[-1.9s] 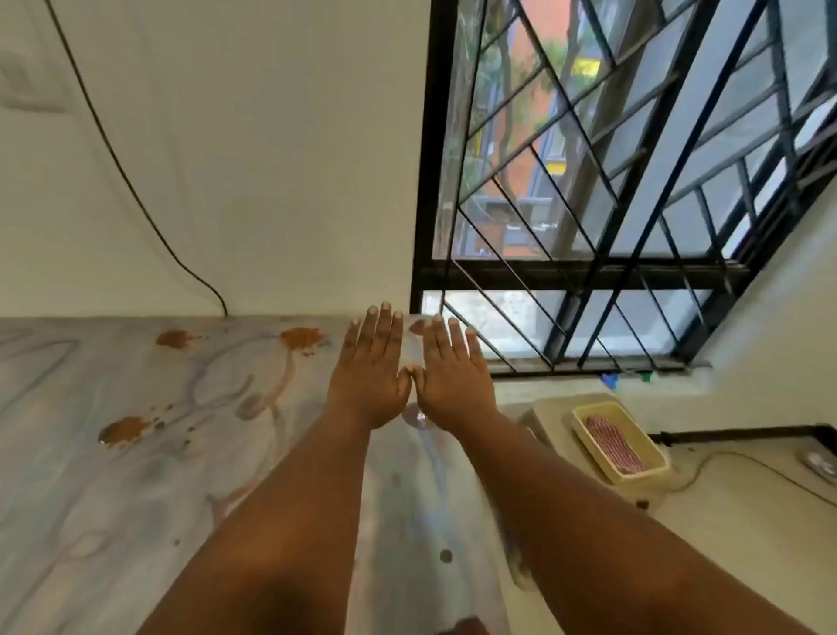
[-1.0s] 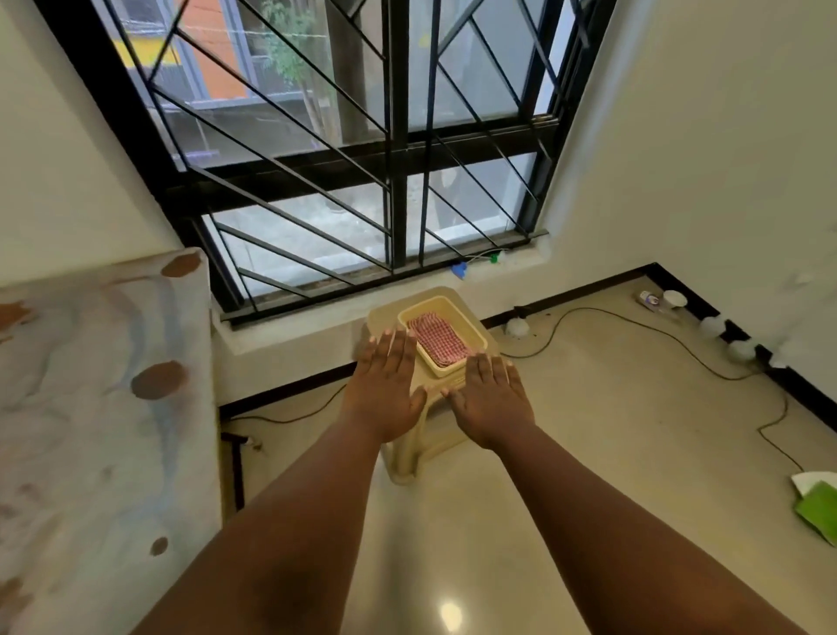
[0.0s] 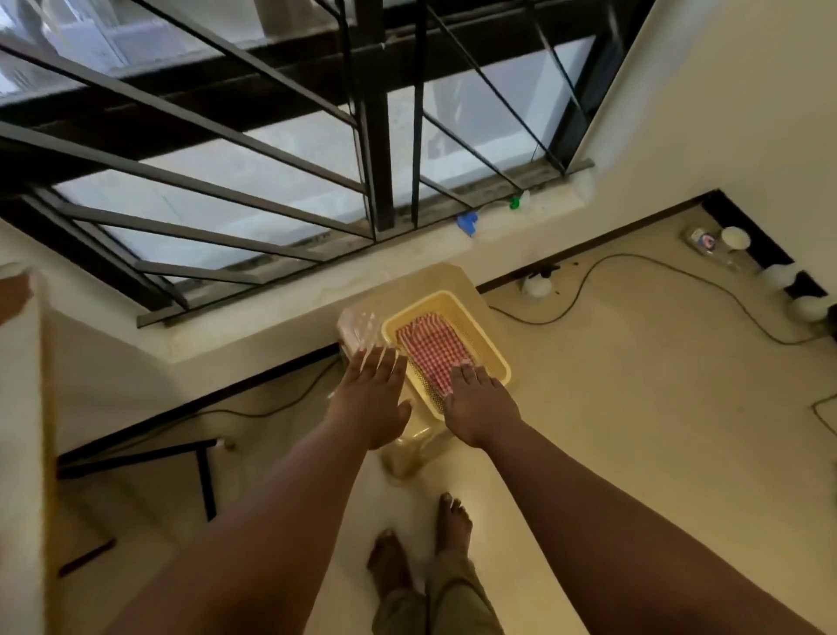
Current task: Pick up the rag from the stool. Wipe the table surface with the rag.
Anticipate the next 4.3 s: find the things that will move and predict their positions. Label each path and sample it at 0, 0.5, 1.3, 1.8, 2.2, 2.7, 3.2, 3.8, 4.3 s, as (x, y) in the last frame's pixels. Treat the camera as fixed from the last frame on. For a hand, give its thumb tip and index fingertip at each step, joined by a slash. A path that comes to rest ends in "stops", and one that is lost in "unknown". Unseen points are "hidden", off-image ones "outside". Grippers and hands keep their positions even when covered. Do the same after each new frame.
red and white checkered rag: (435, 348) (435, 348) (434, 339) (386, 388) outside outside outside outside outside
left hand: (413, 394)/(402, 344) (421, 361)/(420, 321) (394, 379)/(387, 344) (318, 435)/(300, 385) outside outside outside outside outside
right hand: (448, 389)/(456, 359) (426, 377)/(446, 343) (446, 357)/(446, 353) (388, 395)/(375, 407) outside outside outside outside outside

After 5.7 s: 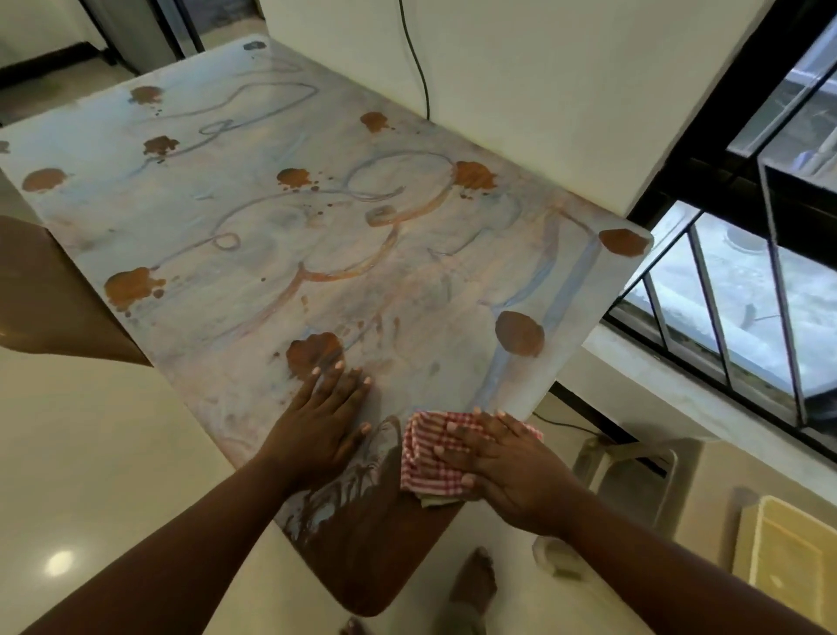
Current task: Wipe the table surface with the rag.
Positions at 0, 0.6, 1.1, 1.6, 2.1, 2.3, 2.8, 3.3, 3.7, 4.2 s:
red and white checkered rag: (458, 453) (496, 406) (498, 420) (490, 428) (497, 395) (543, 358) (557, 347) (561, 330) (548, 306) (571, 284)
left hand: (369, 422)/(366, 372) (439, 358)/(440, 321) (439, 354)/(440, 318) (438, 353)/(439, 313) (445, 356)/(444, 317) (463, 339)/(460, 303) (492, 292)/(490, 260) (495, 289)/(488, 257) stops
right hand: (464, 472)/(437, 441) (498, 415)/(472, 391) (503, 428)/(478, 411) (503, 441)/(477, 414) (495, 410)/(472, 387) (551, 366)/(529, 350) (561, 355)/(539, 351) (559, 343)/(543, 335) (533, 315)/(524, 317) (560, 293)/(546, 280)

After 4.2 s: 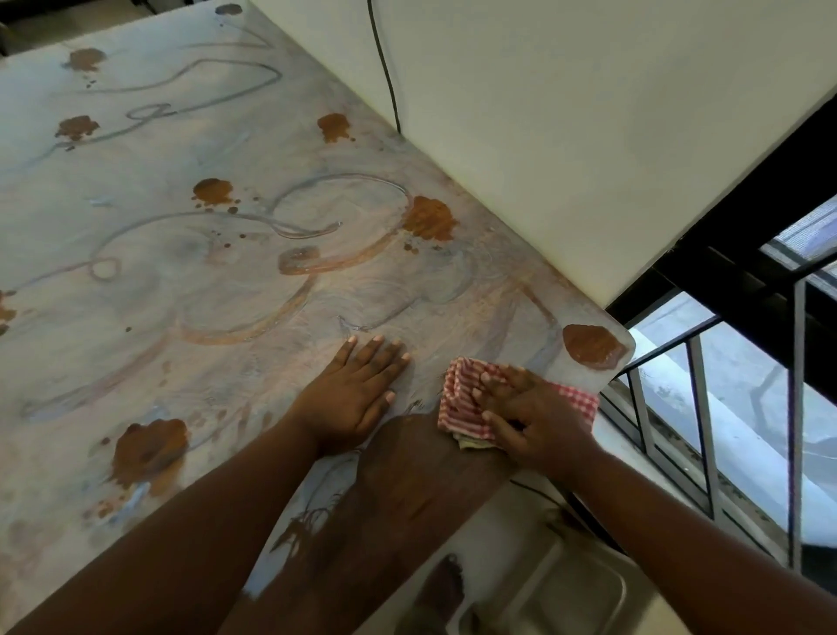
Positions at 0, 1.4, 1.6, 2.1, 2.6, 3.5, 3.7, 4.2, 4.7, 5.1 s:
red and white checkered rag: (504, 403) (540, 383) (572, 325) (578, 332) (579, 367) (542, 324) (549, 298) (537, 279) (527, 278) (520, 287)
left hand: (392, 391)/(406, 347) (415, 376)/(403, 363) (452, 340)/(440, 324) (496, 310)/(494, 268) (492, 307)/(493, 271) (493, 313)/(495, 278) (491, 310)/(492, 272) (500, 310)/(486, 261) (454, 332)/(439, 283) (409, 326)/(385, 279)
right hand: (486, 414)/(474, 389) (537, 401)/(523, 381) (573, 335)/(566, 313) (581, 344)/(570, 317) (590, 383)/(573, 355) (525, 337)/(521, 304) (538, 302)/(534, 277) (517, 286)/(520, 255) (513, 289)/(506, 262) (511, 306)/(499, 272)

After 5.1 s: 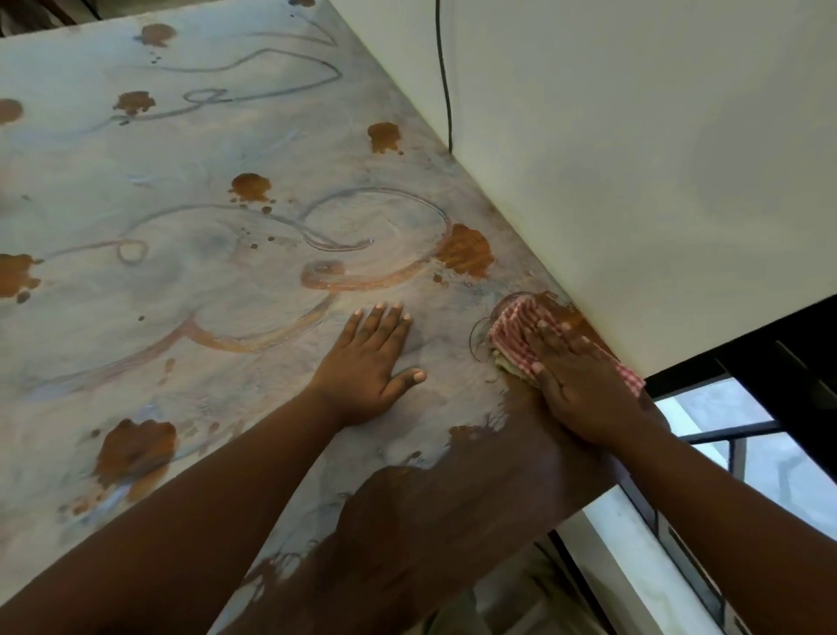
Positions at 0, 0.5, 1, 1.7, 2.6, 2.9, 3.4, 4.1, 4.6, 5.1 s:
red and white checkered rag: (552, 346) (524, 388) (494, 426) (469, 392) (405, 455) (334, 464) (319, 484) (267, 533) (248, 529) (209, 550)
left hand: (422, 370)/(407, 310) (403, 351)/(395, 306) (398, 346)/(394, 306) (394, 345)/(395, 308) (307, 375)/(311, 325) (300, 378)/(307, 329) stops
right hand: (539, 365)/(531, 323) (516, 416)/(497, 374) (488, 456)/(463, 414) (441, 422)/(424, 382) (390, 492)/(366, 450) (293, 506)/(281, 455) (270, 519)/(261, 464) (214, 593)/(214, 534) (196, 542)/(217, 484) (147, 566)/(179, 506)

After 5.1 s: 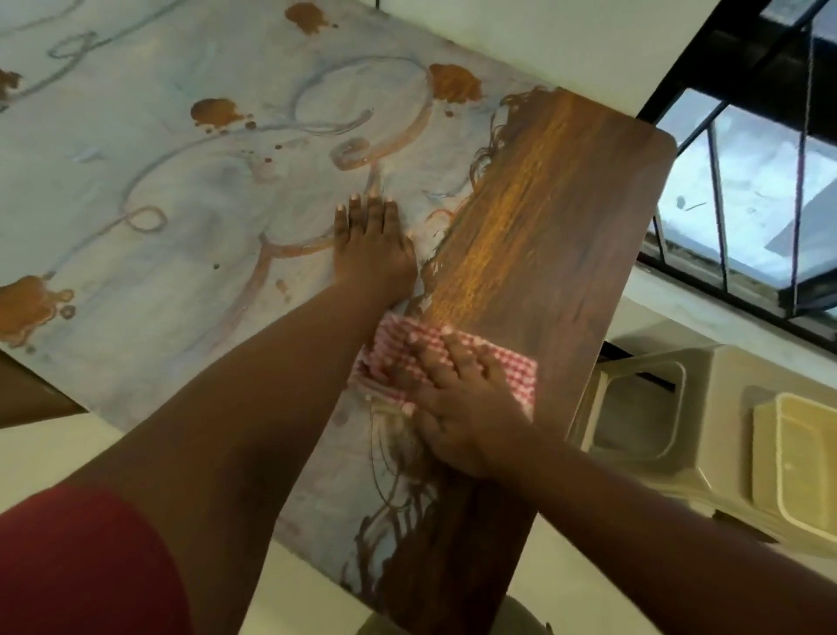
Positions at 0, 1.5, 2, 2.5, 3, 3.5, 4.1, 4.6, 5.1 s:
red and white checkered rag: (445, 369) (361, 494) (351, 548) (300, 516) (333, 507) (284, 494) (281, 523) (315, 508) (296, 459)
left hand: (407, 234)/(385, 200) (399, 268)/(400, 220) (394, 276)/(399, 229) (270, 377)/(304, 313) (215, 379)/(241, 317) stops
right hand: (409, 405)/(391, 366) (318, 516)/(316, 479) (318, 568)/(316, 519) (245, 535)/(249, 482) (277, 502)/(284, 453) (242, 493)/(243, 449) (242, 521)/(237, 501) (286, 521)/(271, 482) (257, 482)/(262, 455)

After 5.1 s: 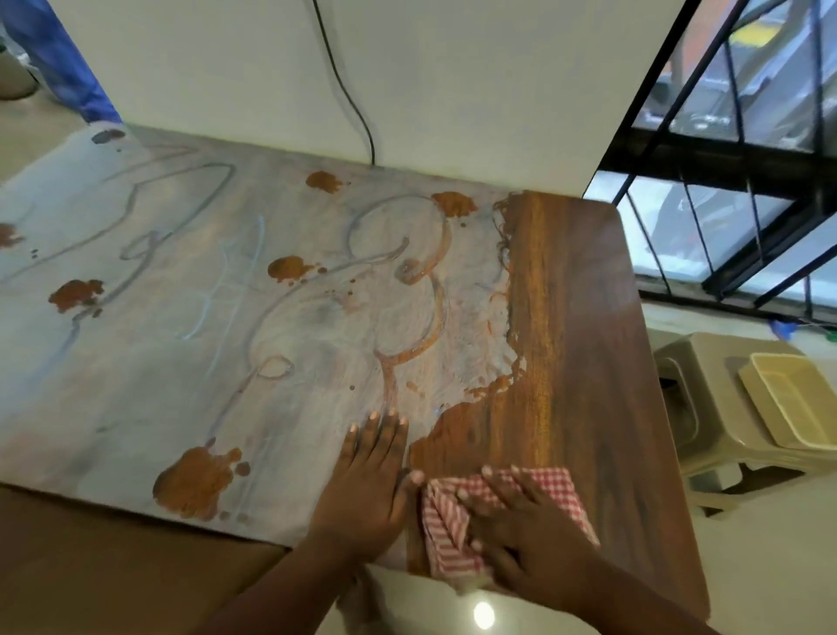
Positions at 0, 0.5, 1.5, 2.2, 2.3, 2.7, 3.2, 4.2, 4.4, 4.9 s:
red and white checkered rag: (502, 518) (474, 458) (519, 327) (493, 308) (496, 329) (498, 277) (502, 260) (522, 270) (496, 259) (516, 266)
left hand: (416, 469)/(401, 420) (421, 400)/(402, 353) (391, 346)/(372, 307) (389, 345)/(372, 308) (389, 344)/(373, 308) (389, 343)/(374, 309) (386, 342)/(374, 308) (389, 341)/(374, 308) (389, 342)/(376, 310) (404, 241)/(392, 244)
right hand: (486, 549)/(465, 531) (446, 491)/(424, 457) (492, 327)/(487, 305) (467, 311)/(463, 290) (471, 339)/(460, 315) (473, 273)/(471, 257) (478, 260)/(472, 245) (501, 274)/(496, 256) (468, 258)/(469, 243) (495, 269)/(493, 250)

